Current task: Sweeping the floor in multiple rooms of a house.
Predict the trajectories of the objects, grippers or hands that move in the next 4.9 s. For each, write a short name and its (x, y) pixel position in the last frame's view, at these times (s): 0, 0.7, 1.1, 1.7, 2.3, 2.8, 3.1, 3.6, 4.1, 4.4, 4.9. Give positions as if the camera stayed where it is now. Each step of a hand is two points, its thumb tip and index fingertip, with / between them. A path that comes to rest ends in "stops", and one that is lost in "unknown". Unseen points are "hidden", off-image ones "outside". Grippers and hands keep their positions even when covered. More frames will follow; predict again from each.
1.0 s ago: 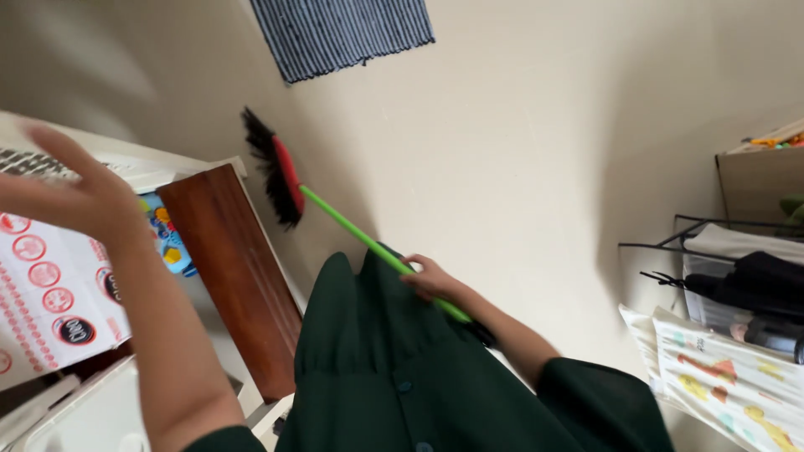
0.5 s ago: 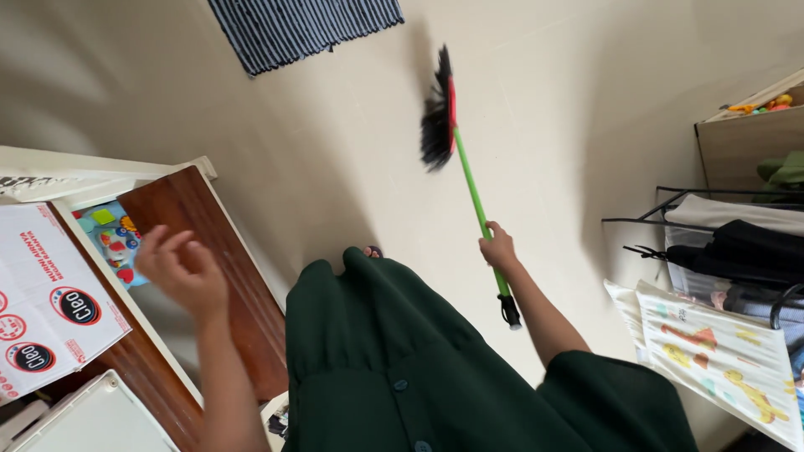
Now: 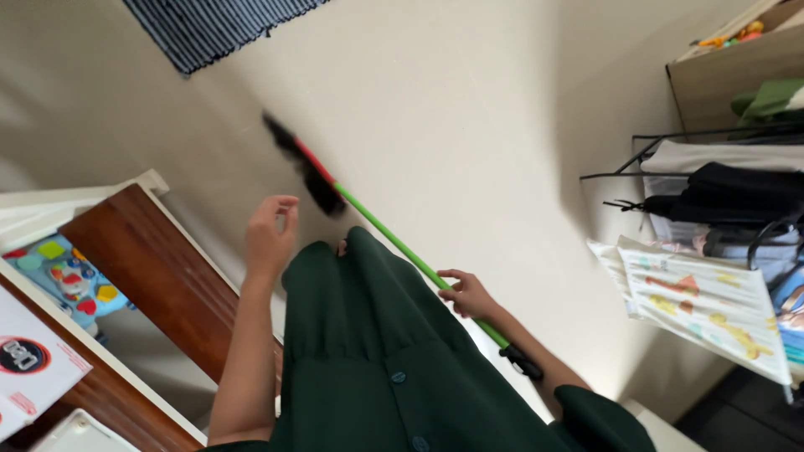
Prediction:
broom with green handle and red head: (389, 236) (419, 152) (317, 135) (430, 40) (446, 69) (513, 144) (492, 231) (487, 83) (522, 54) (492, 121) outside
left hand: (293, 207)/(293, 201) (256, 175)/(257, 172) (185, 61)/(188, 58) (194, 10)/(199, 13) outside outside outside outside outside outside outside
right hand: (437, 291)/(435, 271) (442, 233)/(449, 210) (358, 192)/(360, 177) (419, 111)/(431, 97) (431, 135)/(439, 122) (455, 204)/(481, 203) (445, 233)/(460, 249) (455, 90)/(464, 103) (466, 73)/(479, 88) (450, 119)/(464, 137) outside

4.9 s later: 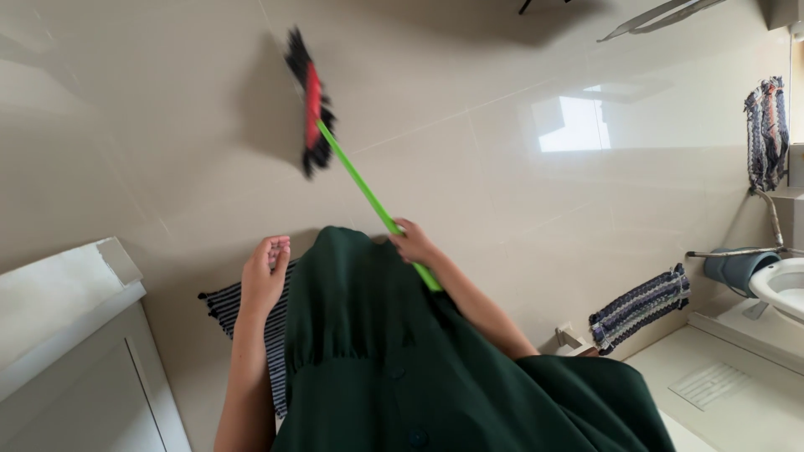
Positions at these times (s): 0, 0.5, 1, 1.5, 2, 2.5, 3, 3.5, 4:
broom with green handle and red head: (359, 183) (464, 197) (353, 174) (533, 133) (471, 96) (459, 32) (566, 80) (439, 9) outside
left hand: (285, 247)/(285, 241) (273, 246)/(273, 239) (275, 244)/(273, 238) (304, 184)/(301, 180) (370, 92)/(365, 90) (364, 77)/(359, 73) (353, 50)/(345, 42) (265, 56)/(257, 52) (253, 53)/(242, 44)
right hand: (388, 236)/(388, 221) (480, 278)/(490, 253) (382, 227)/(380, 217) (542, 213)/(553, 193) (493, 148)/(496, 133) (521, 120)/(521, 98) (563, 130)/(572, 119) (455, 67)/(458, 46) (378, 38)/(372, 16)

